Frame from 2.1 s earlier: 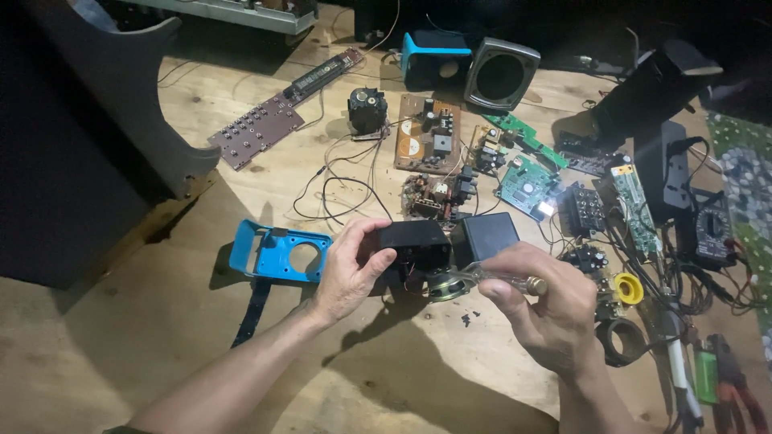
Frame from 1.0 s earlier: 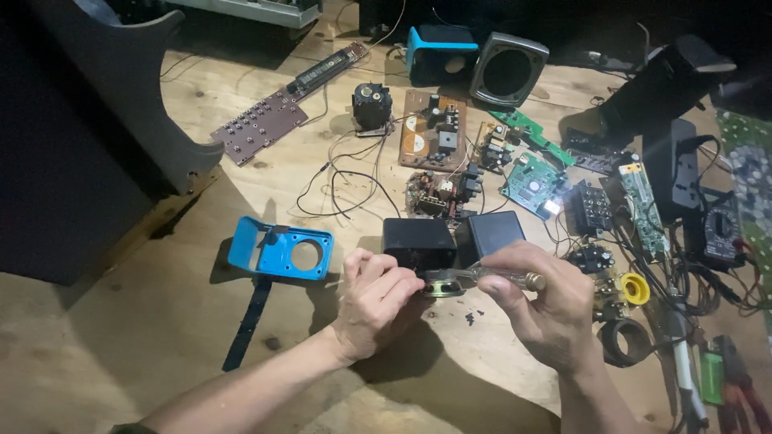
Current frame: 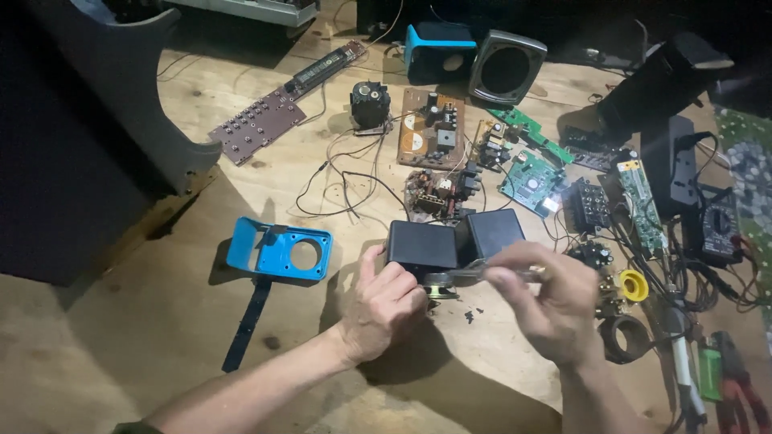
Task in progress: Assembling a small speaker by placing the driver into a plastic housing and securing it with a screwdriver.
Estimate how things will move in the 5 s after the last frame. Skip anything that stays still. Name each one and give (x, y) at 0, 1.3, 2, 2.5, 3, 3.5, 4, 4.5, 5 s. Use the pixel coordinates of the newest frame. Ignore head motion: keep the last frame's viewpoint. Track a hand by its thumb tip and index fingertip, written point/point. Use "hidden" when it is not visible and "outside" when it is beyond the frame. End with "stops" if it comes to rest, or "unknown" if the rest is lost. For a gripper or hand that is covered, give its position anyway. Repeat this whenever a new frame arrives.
black plastic speaker housing: (422, 245) (431, 231) (433, 228) (431, 234) (432, 233) (434, 233) (434, 237) (434, 243) (434, 245)
small round metal speaker driver: (439, 287) (444, 270) (447, 269) (446, 280) (452, 289) (450, 284) (450, 286) (451, 290) (451, 295)
clear-handled screwdriver with brass cap: (497, 271) (493, 245) (489, 250) (486, 250) (493, 252) (497, 256) (500, 262) (498, 261) (506, 266)
left hand: (417, 281)/(417, 295) (409, 274)/(413, 286) (418, 284)/(416, 290) (423, 289)/(416, 299) (433, 294)/(418, 309) (422, 291)/(416, 303) (418, 293)/(415, 305) (428, 296)/(420, 306) (411, 303)/(419, 314)
right hand: (496, 269)/(489, 272) (484, 255)/(492, 238) (473, 259)/(478, 249) (470, 255)/(476, 246) (476, 257)/(482, 250) (483, 258)/(490, 256) (476, 266)/(486, 261) (472, 265)/(481, 262) (481, 270)/(492, 265)

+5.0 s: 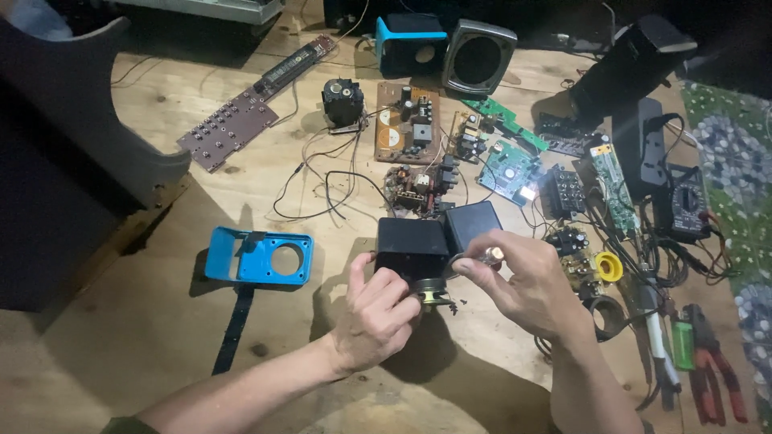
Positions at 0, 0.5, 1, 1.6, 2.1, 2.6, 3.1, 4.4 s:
black plastic speaker housing: (411, 244) (412, 246) (413, 241) (400, 247) (395, 238) (399, 242) (401, 242) (401, 252)
small round metal speaker driver: (431, 292) (433, 298) (427, 294) (428, 301) (426, 294) (422, 301) (429, 303) (434, 310)
clear-handled screwdriver with brass cap: (481, 260) (469, 269) (468, 264) (465, 263) (472, 266) (472, 272) (476, 270) (465, 278)
left hand: (393, 301)/(401, 312) (393, 312)/(409, 308) (402, 280)/(395, 231) (388, 250)/(380, 224) (384, 241)/(377, 223) (389, 250)/(384, 226) (390, 250)/(385, 226) (448, 355)/(436, 299)
right hand: (458, 267)/(468, 260) (444, 279)/(456, 272) (443, 273)/(447, 268) (441, 273)/(440, 268) (447, 272)/(447, 273) (455, 276)/(449, 272) (454, 277)/(461, 280) (446, 271)/(455, 276)

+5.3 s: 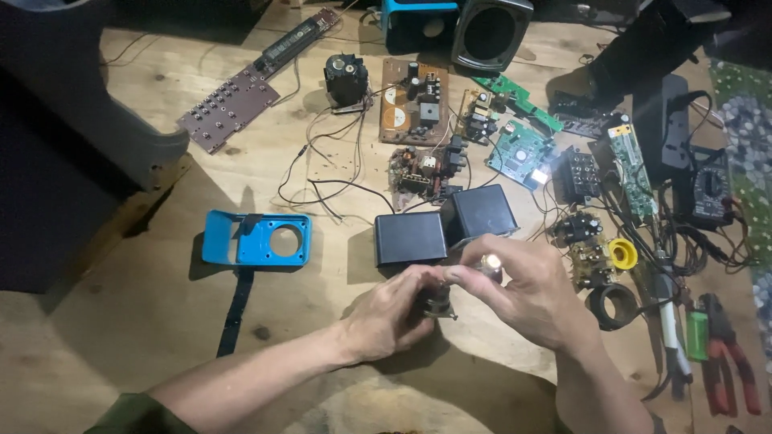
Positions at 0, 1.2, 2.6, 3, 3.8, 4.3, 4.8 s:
small round metal speaker driver: (437, 300) (387, 274) (411, 301) (412, 300) (403, 289) (391, 280) (389, 281)
clear-handled screwdriver with brass cap: (478, 268) (504, 348) (475, 320) (460, 329) (516, 300) (511, 266) (542, 224)
left hand: (430, 317)/(438, 288) (379, 282)/(382, 255) (388, 305)/(408, 277) (398, 306)/(412, 280) (391, 291)/(408, 267) (379, 283)/(394, 259) (378, 286)/(392, 257)
right hand: (450, 275)/(464, 271) (483, 344)/(488, 347) (447, 318)/(455, 301) (427, 322)/(437, 312) (492, 295)/(489, 288) (464, 267)/(509, 214) (500, 225)/(521, 193)

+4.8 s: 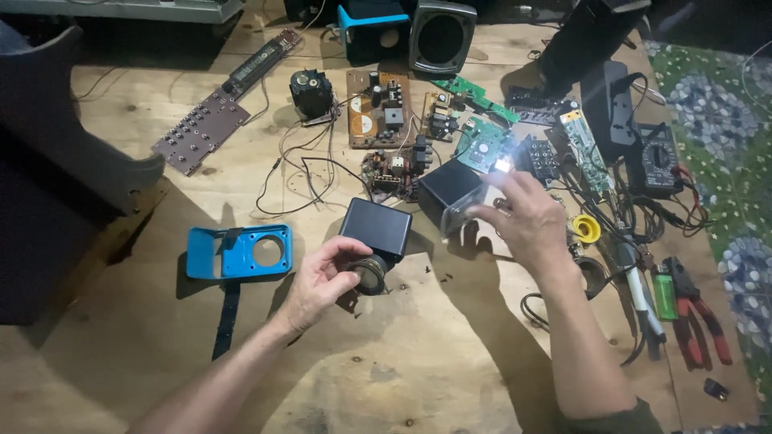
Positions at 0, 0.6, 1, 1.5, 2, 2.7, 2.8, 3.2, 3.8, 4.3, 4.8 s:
black plastic speaker housing: (375, 228) (375, 228) (372, 224) (374, 210) (374, 201) (371, 225) stops
small round metal speaker driver: (369, 275) (368, 272) (360, 273) (355, 276) (351, 264) (366, 274) (367, 274) (368, 271) (367, 271) (369, 274) (384, 276)
clear-handled screwdriver with brass cap: (505, 207) (474, 239) (406, 239) (421, 239) (423, 227) (407, 240) (410, 241) (413, 285) (462, 265) (447, 277) (421, 283)
left hand: (360, 282)/(370, 254) (360, 274)/(368, 246) (352, 271)/(364, 245) (332, 283)/(349, 263) (340, 271)/(350, 247) (366, 278)/(368, 251) (363, 277)/(365, 251) (361, 276)/(363, 251) (361, 281)/(366, 251) (361, 281)/(367, 263) (370, 285)/(357, 262)
right hand: (468, 213)/(483, 182) (424, 247)/(430, 203) (378, 258)/(380, 203) (389, 242)/(393, 202) (386, 234)/(396, 190) (389, 253)/(385, 217) (391, 251)/(389, 219) (374, 295)/(377, 280) (444, 270)/(442, 263) (410, 285)/(411, 261) (395, 291)/(389, 264)

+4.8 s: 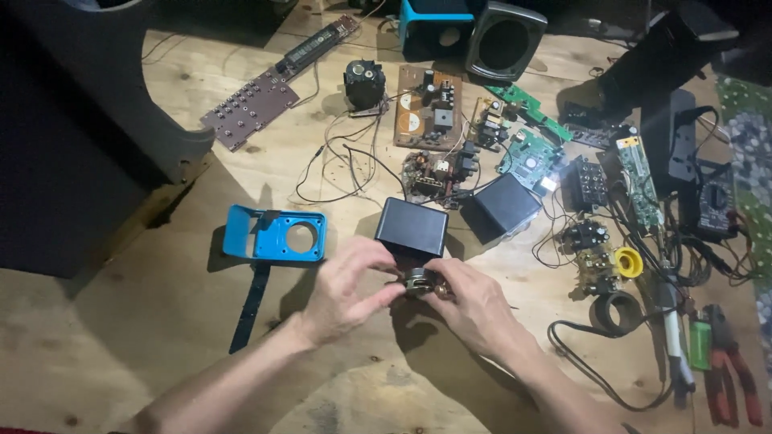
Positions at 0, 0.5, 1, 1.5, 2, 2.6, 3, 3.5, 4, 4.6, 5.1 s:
small round metal speaker driver: (417, 281) (424, 277) (427, 269) (428, 270) (428, 270) (434, 268) (431, 271) stops
clear-handled screwdriver with brass cap: (452, 293) (460, 290) (464, 295) (465, 300) (463, 303) (464, 308) stops
left hand: (405, 289)/(395, 264) (403, 248)/(401, 205) (400, 233)/(388, 201) stops
right hand: (424, 297)/(422, 268) (434, 285)/(441, 270) (442, 275)/(445, 273) (447, 274)/(446, 276) (444, 277)/(447, 278) (443, 282)/(451, 287) (439, 286)/(447, 285) (446, 279)/(451, 283) stops

